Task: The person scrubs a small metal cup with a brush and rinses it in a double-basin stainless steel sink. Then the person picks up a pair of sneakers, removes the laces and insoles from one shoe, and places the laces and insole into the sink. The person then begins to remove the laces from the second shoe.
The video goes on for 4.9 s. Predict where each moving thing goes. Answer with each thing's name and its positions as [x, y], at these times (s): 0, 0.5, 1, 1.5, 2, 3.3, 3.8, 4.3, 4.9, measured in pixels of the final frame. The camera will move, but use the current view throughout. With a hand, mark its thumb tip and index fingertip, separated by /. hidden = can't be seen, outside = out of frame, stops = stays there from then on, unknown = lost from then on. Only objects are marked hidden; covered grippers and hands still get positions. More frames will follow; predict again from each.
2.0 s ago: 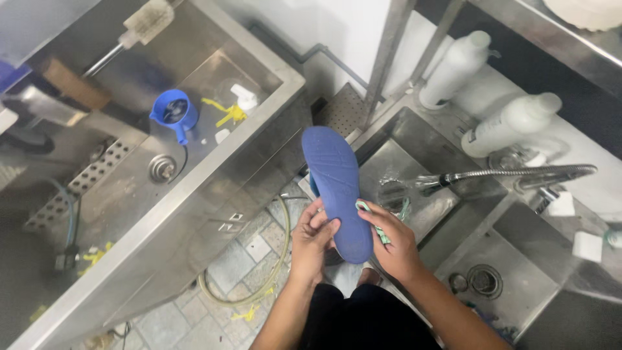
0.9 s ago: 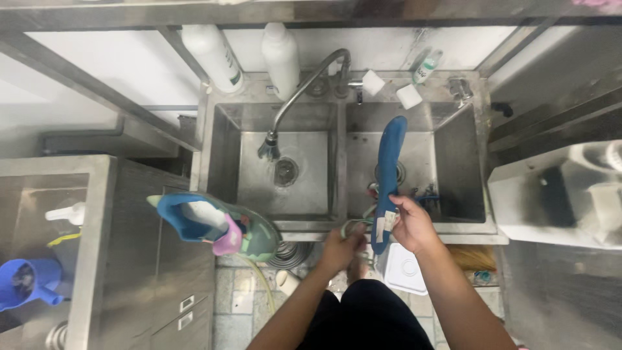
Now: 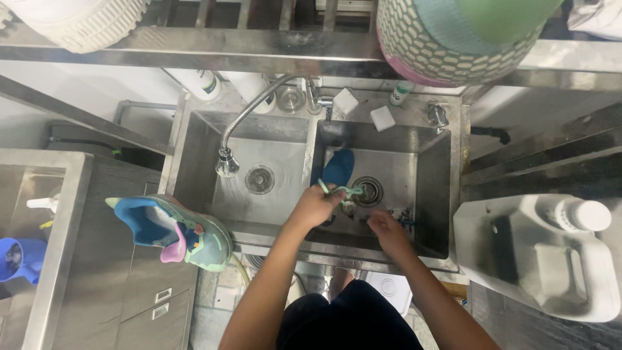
green sneaker with blue tongue: [462, 37] [462, 37] [462, 37] [462, 37] [462, 37] [273, 261] [275, 250] [270, 259] [272, 267]
left hand: [343, 193]/[339, 192] [317, 203]/[319, 197] [230, 273]/[233, 266] [224, 264]/[228, 256] [232, 263]/[236, 255] [293, 283]/[263, 251] [296, 266]/[271, 232] [283, 255]/[283, 247] [282, 258]/[292, 248]
right hand: [371, 222]/[373, 213] [376, 233]/[374, 227] [346, 218]/[351, 205] [357, 210]/[357, 200] [398, 116]/[544, 100] [315, 219]/[307, 209] [312, 234]/[311, 233] [312, 248]/[311, 248] [317, 266]/[313, 261]

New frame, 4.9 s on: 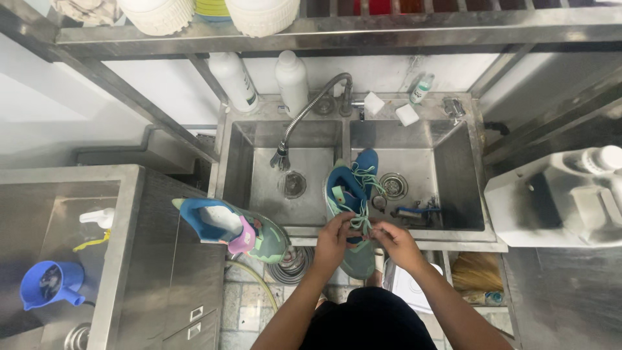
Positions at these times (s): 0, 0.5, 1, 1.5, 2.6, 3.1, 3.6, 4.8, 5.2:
mint green shoelace: [359, 222] [358, 213] [358, 218] [358, 216] [352, 217] [364, 218] [373, 218] [357, 213] [364, 234]
left hand: [346, 225]/[354, 214] [366, 226]/[346, 208] [352, 227]/[352, 225] [358, 231]/[348, 220] [350, 232]/[349, 228] [355, 237]/[353, 233] [362, 238]/[362, 232] [363, 215]/[362, 215] [350, 280]/[349, 274]
right hand: [375, 233]/[369, 230] [373, 223]/[368, 224] [374, 218]/[369, 221] [374, 206]/[371, 211] [367, 202]/[365, 209] [400, 170]/[391, 177] [404, 182]/[384, 190] [368, 208]/[365, 202] [379, 203]/[375, 198]

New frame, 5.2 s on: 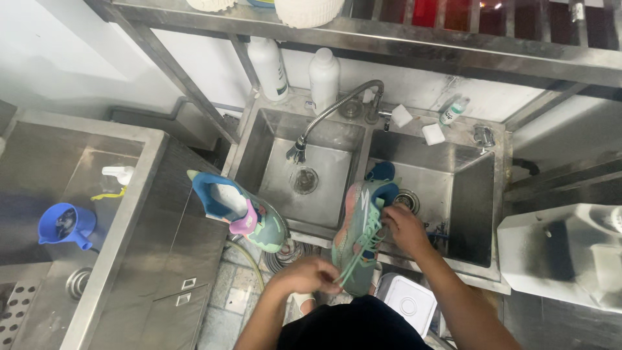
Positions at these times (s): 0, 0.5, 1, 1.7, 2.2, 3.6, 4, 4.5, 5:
mint green shoelace: [362, 245] [352, 229] [354, 227] [353, 233] [354, 235] [357, 225] [356, 238] [377, 222] [372, 213]
left hand: [337, 286]/[338, 280] [337, 227]/[346, 206] [311, 213]/[318, 196] [336, 220]/[336, 214] [348, 225]/[350, 221] [344, 226]/[341, 209] [347, 228]/[345, 210] [345, 225]/[342, 207] [365, 232]/[363, 227]
right hand: [384, 218]/[381, 213] [372, 222]/[372, 217] [395, 217]/[389, 218] [377, 222]/[378, 214] [367, 225]/[367, 216] [382, 206]/[387, 206] [361, 218]/[360, 208] [461, 193]/[463, 198] [390, 200]/[387, 187]

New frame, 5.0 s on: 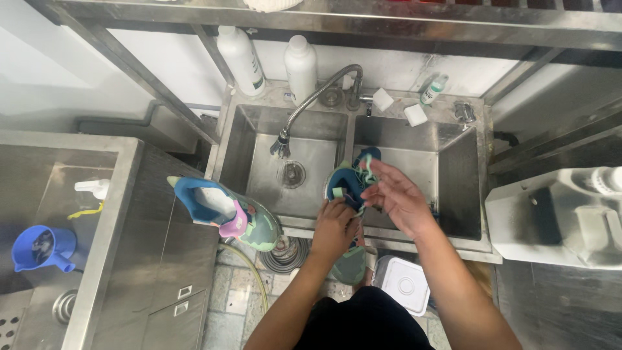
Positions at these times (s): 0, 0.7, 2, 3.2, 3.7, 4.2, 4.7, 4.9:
mint green shoelace: [363, 200] [347, 223] [341, 219] [343, 225] stops
left hand: [359, 220]/[355, 215] [333, 204]/[339, 208] [308, 204]/[307, 200] [308, 223]/[314, 224] [319, 212]/[321, 217] [328, 219]/[317, 215] [293, 225]/[283, 228] [320, 220]/[312, 207]
right hand: [380, 186]/[376, 173] [359, 213]/[359, 197] [356, 214]/[365, 213] [369, 225]/[367, 225] [369, 222]/[373, 222] [367, 219]/[372, 215] [410, 220]/[419, 214] [375, 222]/[378, 209]

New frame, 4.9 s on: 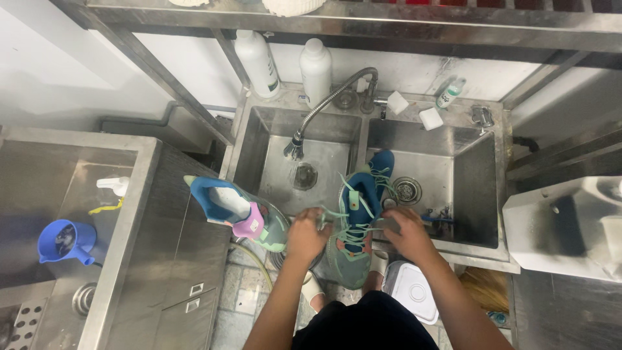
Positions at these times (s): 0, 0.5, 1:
left hand: [329, 224]/[320, 211] [312, 215]/[312, 221] [347, 218]/[339, 200]
right hand: [384, 227]/[387, 214] [429, 220]/[433, 223] [378, 229]/[378, 218]

